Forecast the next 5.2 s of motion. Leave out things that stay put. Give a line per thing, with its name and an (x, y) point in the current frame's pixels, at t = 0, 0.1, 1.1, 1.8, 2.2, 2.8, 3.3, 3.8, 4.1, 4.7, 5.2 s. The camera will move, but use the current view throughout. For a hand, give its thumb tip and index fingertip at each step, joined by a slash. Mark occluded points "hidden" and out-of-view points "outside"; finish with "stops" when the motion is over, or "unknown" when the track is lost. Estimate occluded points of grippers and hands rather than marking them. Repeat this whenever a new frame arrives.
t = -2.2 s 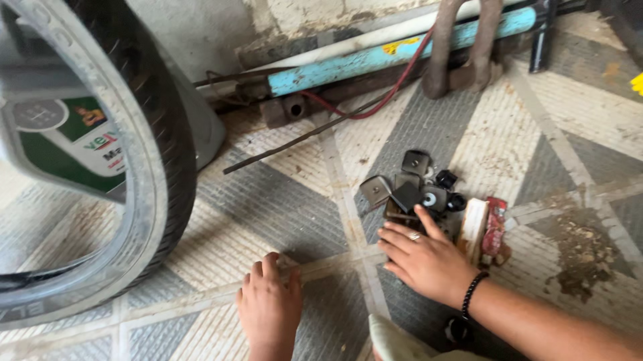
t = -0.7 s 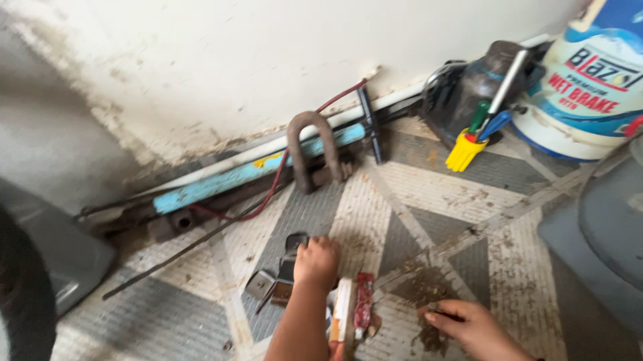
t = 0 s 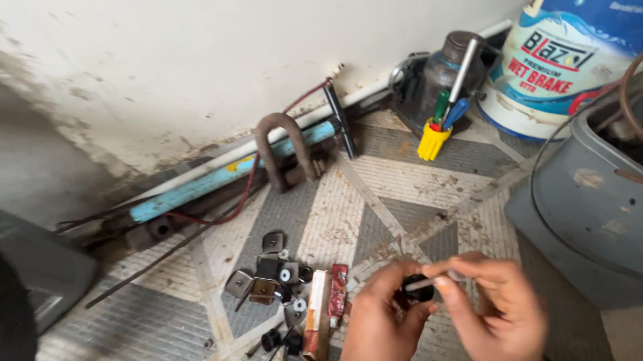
black plastic knob: (416, 289) (408, 288) (353, 263) (284, 263) (276, 265) hidden hidden hidden hidden hidden hidden
long metal bolt: (424, 283) (416, 285) (399, 273) hidden hidden (406, 271) (426, 286) (416, 277) (381, 273) (372, 284) (368, 285)
small silver washer: (299, 305) (299, 305) (299, 305) hidden hidden (371, 275) (416, 248) (396, 261) (392, 263) (385, 277) (384, 277)
left hand: (429, 304)/(418, 267) (425, 301)/(416, 267) (372, 271)/(360, 246) (272, 247)/(288, 241) (263, 249)/(276, 237) (322, 259)/(332, 264) (381, 286)/(378, 292) (370, 282)/(372, 290) (364, 281)/(362, 286) (352, 285)/(348, 296) (364, 280)/(362, 285)
right hand: (444, 283)/(456, 267) (429, 280)/(440, 267) (408, 265)/(399, 262) (345, 274)/(343, 261) (297, 310)/(298, 298) (385, 274)/(387, 284) (416, 258)/(402, 250) (389, 274)/(386, 262) (387, 278)/(384, 265) (379, 285)/(370, 278) (379, 283)/(367, 275)

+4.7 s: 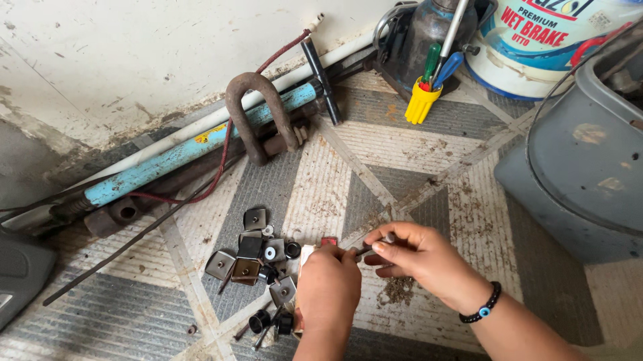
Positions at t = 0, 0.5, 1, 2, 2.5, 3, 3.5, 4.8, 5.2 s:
black plastic knob: hidden hidden (356, 256) (365, 263) (362, 255) (326, 231) (320, 224) (354, 207) (354, 210)
long metal bolt: (372, 247) (367, 248) hidden hidden hidden hidden hidden (374, 216) (375, 218)
small silver washer: (388, 239) (386, 240) (385, 241) (369, 249) hidden hidden hidden hidden hidden
dark square metal plate: (250, 247) (250, 247) (250, 247) (250, 247) (250, 247) (250, 247) hidden (390, 229) (389, 229)
black plastic knob: (292, 250) (292, 250) (292, 250) (292, 250) (292, 250) (292, 250) (285, 228) (305, 223) (305, 223)
left hand: (350, 250)/(346, 261) (362, 244)/(360, 249) (340, 229)/(362, 242) (361, 239)/(371, 234) (359, 244)/(369, 236) (345, 228)/(337, 219) (342, 225)/(330, 205) (363, 213)/(357, 198) (362, 214)/(359, 201)
right hand: (381, 248)/(369, 241) (380, 245)/(365, 237) (389, 237)/(379, 233) (375, 248)/(370, 239) (376, 245)/(371, 240) (306, 272)/(307, 257) (248, 265)/(242, 249) (409, 216)/(385, 224) (409, 214)/(386, 224)

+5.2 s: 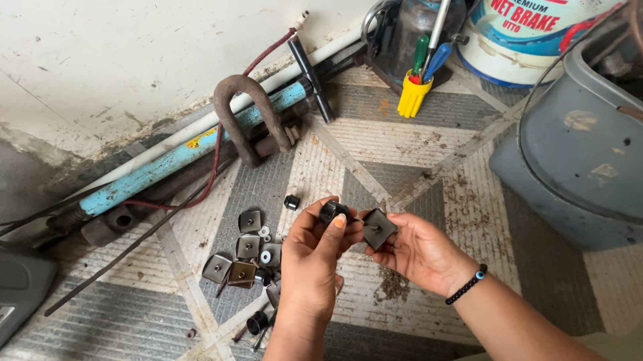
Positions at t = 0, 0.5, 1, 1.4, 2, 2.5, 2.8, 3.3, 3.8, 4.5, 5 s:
black plastic knob: (334, 213) (331, 215) (327, 216) (321, 215) (320, 214) (322, 215) (323, 214) (324, 214) (320, 214) (323, 214) (326, 213)
dark square metal plate: (378, 229) (377, 229) (372, 229) (372, 226) (374, 227) (375, 228) (377, 225) (378, 226) (376, 222) (384, 221) (390, 222)
left hand: (340, 217)/(340, 203) (338, 218)/(338, 206) (331, 218)/(332, 206) (323, 215)/(327, 206) (320, 213)/(325, 206) (326, 214)/(327, 204) stops
right hand: (395, 214)/(372, 224) (392, 216)/(367, 223) (386, 218)/(367, 224) (388, 217)/(369, 205) (386, 248)/(367, 200) (378, 245)/(367, 202) (382, 229)/(366, 205) (390, 223)/(371, 210) (386, 231)/(373, 203) (403, 205)/(374, 208) (392, 225)/(369, 211)

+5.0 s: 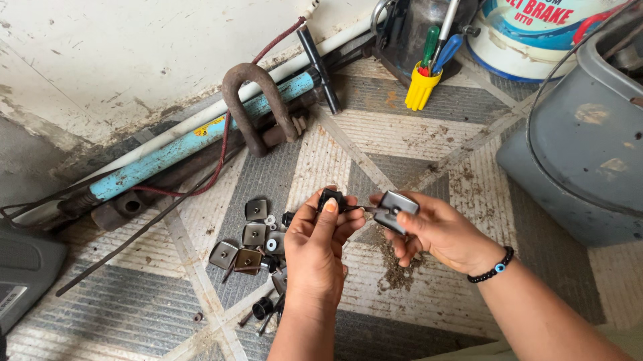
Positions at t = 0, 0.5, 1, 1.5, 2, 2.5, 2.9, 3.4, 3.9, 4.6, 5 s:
black plastic knob: (332, 202) (336, 206) (352, 247) (345, 244) (338, 242) (337, 241) (335, 240) (339, 240) (349, 240) (343, 237) (344, 237)
long metal bolt: (361, 209) (367, 207) (369, 231) (367, 236) (364, 235) (364, 233) (362, 230) (368, 230) (380, 232) (371, 231) (370, 230)
dark square metal plate: (396, 212) (405, 200) (403, 206) (391, 215) (377, 222) (379, 217) (376, 218) (386, 221) (400, 227) (388, 230) (387, 222)
left hand: (331, 202)/(335, 191) (341, 208)/(336, 192) (356, 216)/(351, 225) (356, 238)/(356, 242) (353, 237)/(354, 239) (355, 231)/(354, 235) (351, 231)/(351, 235) (357, 230)/(354, 231) (369, 234)/(368, 231) (361, 229)/(358, 225) (360, 231)/(358, 229)
right hand: (398, 215)/(374, 202) (396, 204)/(391, 200) (392, 214)/(391, 208) (396, 203)/(376, 209) (386, 205)/(362, 214) (388, 204)/(367, 217) (391, 204)/(363, 212) (391, 214)/(371, 206) (400, 197)/(387, 217) (398, 225)/(380, 209) (398, 233)/(383, 203)

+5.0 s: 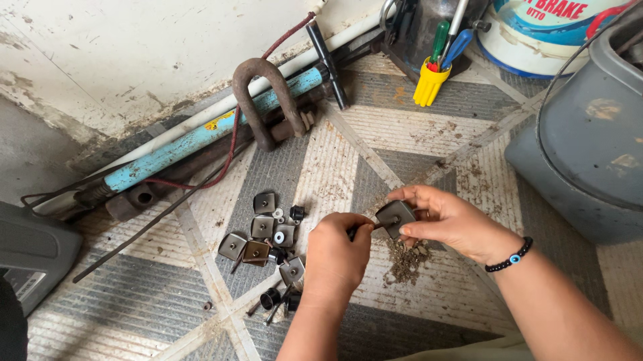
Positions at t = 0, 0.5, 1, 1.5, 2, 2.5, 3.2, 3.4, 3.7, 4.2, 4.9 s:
dark square metal plate: (395, 219) (395, 221) (397, 219) (402, 217) (406, 216) (403, 211) stops
right hand: (406, 229)/(391, 200) (404, 238)/(383, 200) (405, 237)/(389, 198) (414, 225)/(391, 195) (411, 196)/(404, 200) (416, 192)/(395, 194) (417, 215)/(398, 180) (417, 226)/(402, 193) (422, 221)/(405, 193) (424, 222)/(405, 179) (419, 210)/(400, 183)

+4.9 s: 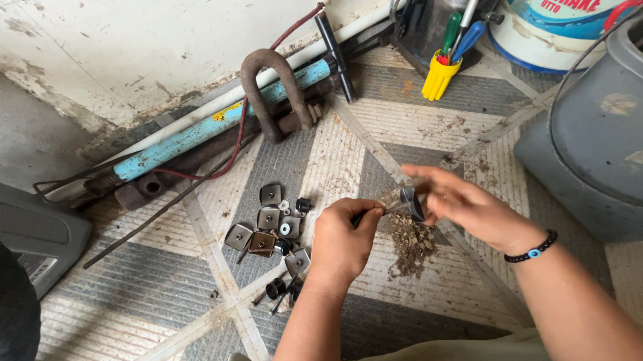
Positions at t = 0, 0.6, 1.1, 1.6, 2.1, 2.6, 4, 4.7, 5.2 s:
black plastic knob: (357, 219) (359, 220) (358, 220) (364, 220) (358, 216) (382, 184) (385, 167) stops
long metal bolt: (392, 209) (394, 210) (392, 210) (395, 212) (391, 218) (398, 190) (402, 172) stops
dark square metal plate: (412, 203) (413, 205) (410, 203) (413, 206) (408, 218) (416, 196) (417, 175) stops
black plastic knob: (302, 205) (302, 205) (302, 205) (302, 205) (302, 205) (302, 205) (293, 206) (239, 208) (233, 204)
left hand: (379, 212)/(377, 209) (380, 212)/(379, 209) (379, 211)/(377, 208) (382, 212)/(380, 209) (382, 213)/(370, 208) (352, 197)/(343, 195) (206, 170)/(205, 160) (241, 184)/(251, 184) (239, 179)/(255, 176)
right hand: (430, 204)/(410, 177) (423, 200)/(410, 186) (440, 183)/(406, 180) (416, 203)/(405, 207) (416, 208)/(403, 214) (423, 192)/(412, 187) (311, 209)/(294, 202) (285, 228)/(282, 219) (299, 250)/(296, 236)

